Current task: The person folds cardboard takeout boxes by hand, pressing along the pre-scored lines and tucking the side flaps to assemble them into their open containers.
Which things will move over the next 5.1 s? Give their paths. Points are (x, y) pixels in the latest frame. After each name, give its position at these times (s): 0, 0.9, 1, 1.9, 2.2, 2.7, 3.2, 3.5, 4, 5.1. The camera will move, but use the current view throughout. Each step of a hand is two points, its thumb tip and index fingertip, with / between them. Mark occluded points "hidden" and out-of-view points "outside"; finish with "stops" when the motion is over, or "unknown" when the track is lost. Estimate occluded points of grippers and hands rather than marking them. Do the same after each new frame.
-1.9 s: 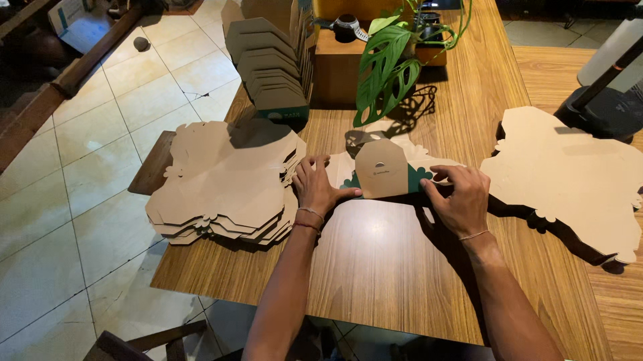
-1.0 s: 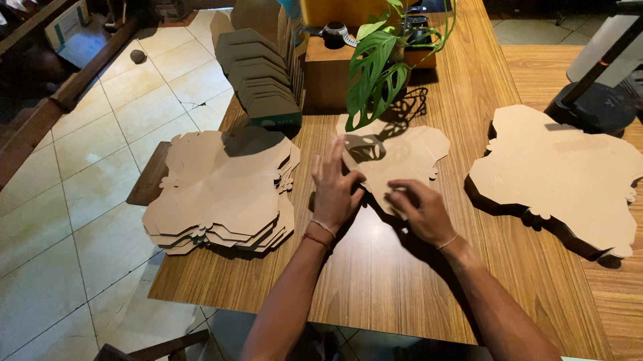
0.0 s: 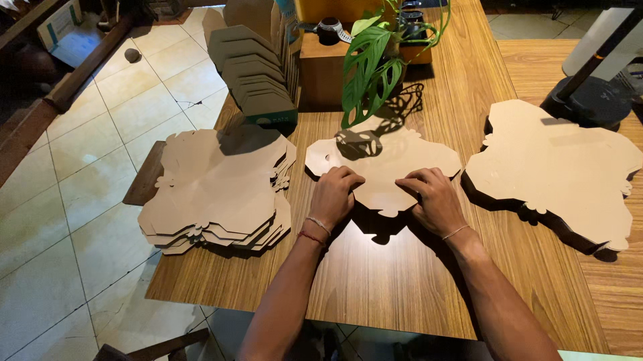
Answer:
left hand: (349, 192)/(363, 183) (355, 181)/(371, 179) (358, 177)/(366, 179) (341, 195)/(356, 187) (364, 193)/(350, 192) (378, 201)/(353, 188) (357, 185)/(344, 182) (359, 181)/(344, 178) (360, 178)/(342, 172) (353, 180)/(336, 178)
right hand: (417, 199)/(399, 184) (421, 195)/(398, 179) (415, 183)/(399, 180) (417, 204)/(403, 190) (400, 196)/(419, 201) (383, 206)/(417, 195) (412, 205)/(417, 194) (415, 202)/(420, 184) (416, 201)/(439, 195) (416, 200)/(432, 197)

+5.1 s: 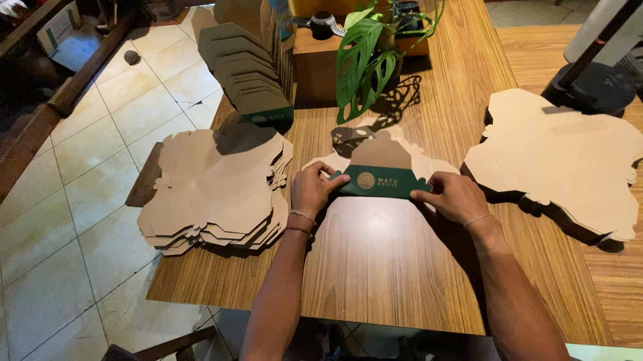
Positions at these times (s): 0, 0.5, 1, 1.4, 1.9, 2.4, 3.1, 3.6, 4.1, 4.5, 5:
brown and green cardboard box blank: (382, 165) (373, 163) (369, 158) (384, 158) (384, 162) (378, 160) (382, 161) (382, 156) (380, 164) stops
left hand: (349, 178)/(332, 176) (345, 187)/(326, 179) (341, 177)/(316, 144) (359, 185)/(334, 137) (345, 176)/(343, 172) (339, 175)/(335, 170) (352, 190)/(360, 174) (350, 185)/(357, 178) (369, 185)/(348, 185) (358, 180)/(344, 175) (357, 179)/(344, 170)
right hand: (414, 196)/(431, 193) (417, 171)/(428, 174) (401, 186)/(414, 187) (371, 217)/(371, 190) (377, 194)/(377, 170) (412, 192)/(400, 170) (401, 188)/(399, 176) (414, 187)/(404, 177) (381, 192)/(412, 190) (398, 186)/(412, 181) (393, 191)/(414, 180)

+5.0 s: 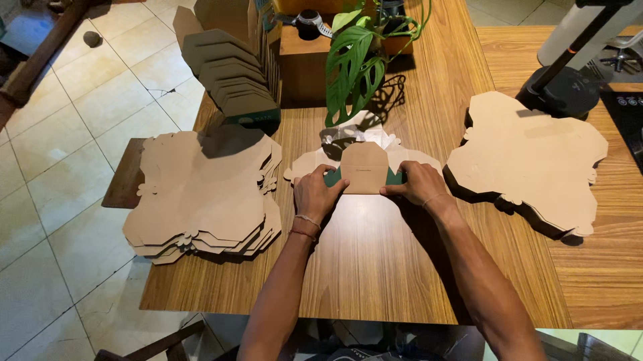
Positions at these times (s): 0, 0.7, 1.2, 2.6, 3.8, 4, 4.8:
brown and green cardboard box blank: (364, 167) (364, 165) (366, 163) (380, 155) (368, 165) (367, 164) (368, 173)
left hand: (347, 181)/(333, 172) (342, 175)/(327, 168) (341, 176)/(326, 173) (333, 178)/(317, 136) (331, 190)/(342, 179) (332, 195)/(342, 182) (357, 197)/(332, 196)
right hand: (381, 193)/(400, 181) (398, 196)/(414, 182) (408, 198)/(409, 183) (379, 198)/(380, 193) (403, 195)/(389, 175) (405, 193)/(391, 180) (382, 199)/(402, 192)

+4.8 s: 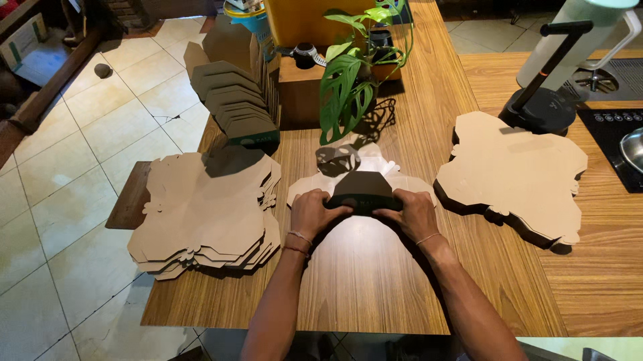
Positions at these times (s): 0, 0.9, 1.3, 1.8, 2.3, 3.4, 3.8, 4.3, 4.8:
brown and green cardboard box blank: (362, 188) (360, 185) (362, 184) (365, 179) (362, 179) (358, 175) (362, 173) (353, 184) (269, 202)
left hand: (352, 210)/(329, 210) (353, 207)/(326, 197) (350, 197)/(330, 191) (340, 190)/(322, 185) (333, 193)/(317, 197) (333, 199)/(299, 177) (331, 209)/(337, 185) (318, 200)/(329, 196) (234, 228)/(249, 232)
right hand: (376, 212)/(395, 205) (388, 209)/(395, 197) (397, 211)/(404, 195) (396, 213)/(408, 201) (388, 207)/(404, 203) (386, 192)/(402, 183) (389, 199)/(398, 195) (400, 206)/(399, 190) (437, 184)/(449, 172)

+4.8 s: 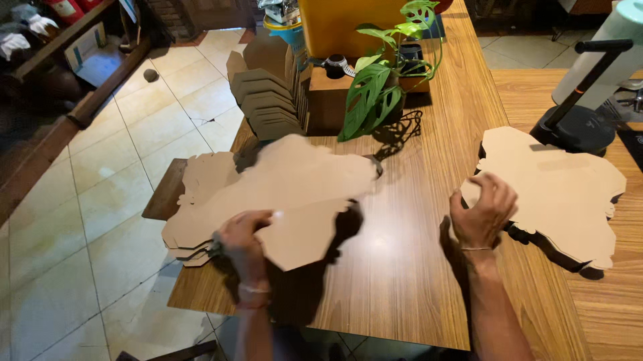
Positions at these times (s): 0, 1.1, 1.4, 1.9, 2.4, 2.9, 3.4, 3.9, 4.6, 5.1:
brown and green cardboard box blank: (291, 199) (231, 200) stops
brown and green cardboard box blank: (549, 192) (540, 191) (485, 183) (399, 183) (378, 185) (375, 187) stops
left hand: (258, 218)/(271, 222) (229, 238)/(231, 226) (278, 221)/(271, 211) (349, 213)/(371, 203) (355, 213)/(358, 208) (351, 216)/(360, 208) (364, 212)/(351, 214) (356, 218)/(358, 217) (348, 223)/(367, 216) (347, 210)/(363, 206)
right hand: (459, 193)/(471, 182) (459, 188)/(470, 200) (424, 210)/(417, 197) (395, 226)/(379, 209) (407, 221)/(397, 203) (412, 227)/(392, 204) (388, 219)/(402, 217) (402, 229)/(401, 221) (408, 230)/(393, 219) (406, 219)/(394, 209)

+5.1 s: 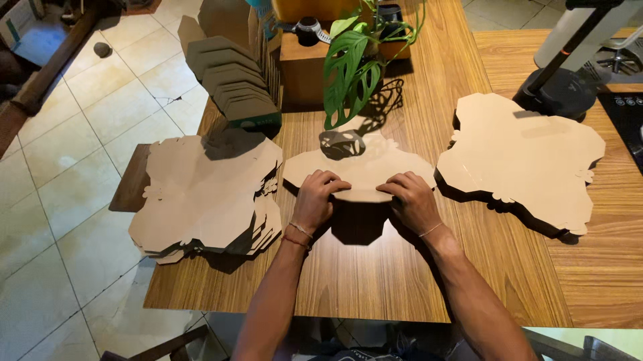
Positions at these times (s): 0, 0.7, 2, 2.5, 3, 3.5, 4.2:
left hand: (331, 194)/(348, 189) (346, 205)/(338, 204) (355, 207)/(338, 207) (354, 201)/(335, 209) (357, 202)/(336, 209) (357, 201)/(340, 206) (354, 202)/(342, 196)
right hand: (393, 199)/(380, 189) (377, 207)/(383, 198) (367, 204)/(381, 207) (365, 208)/(381, 209) (370, 204)/(382, 208) (373, 204)/(385, 210) (380, 208)/(386, 207)

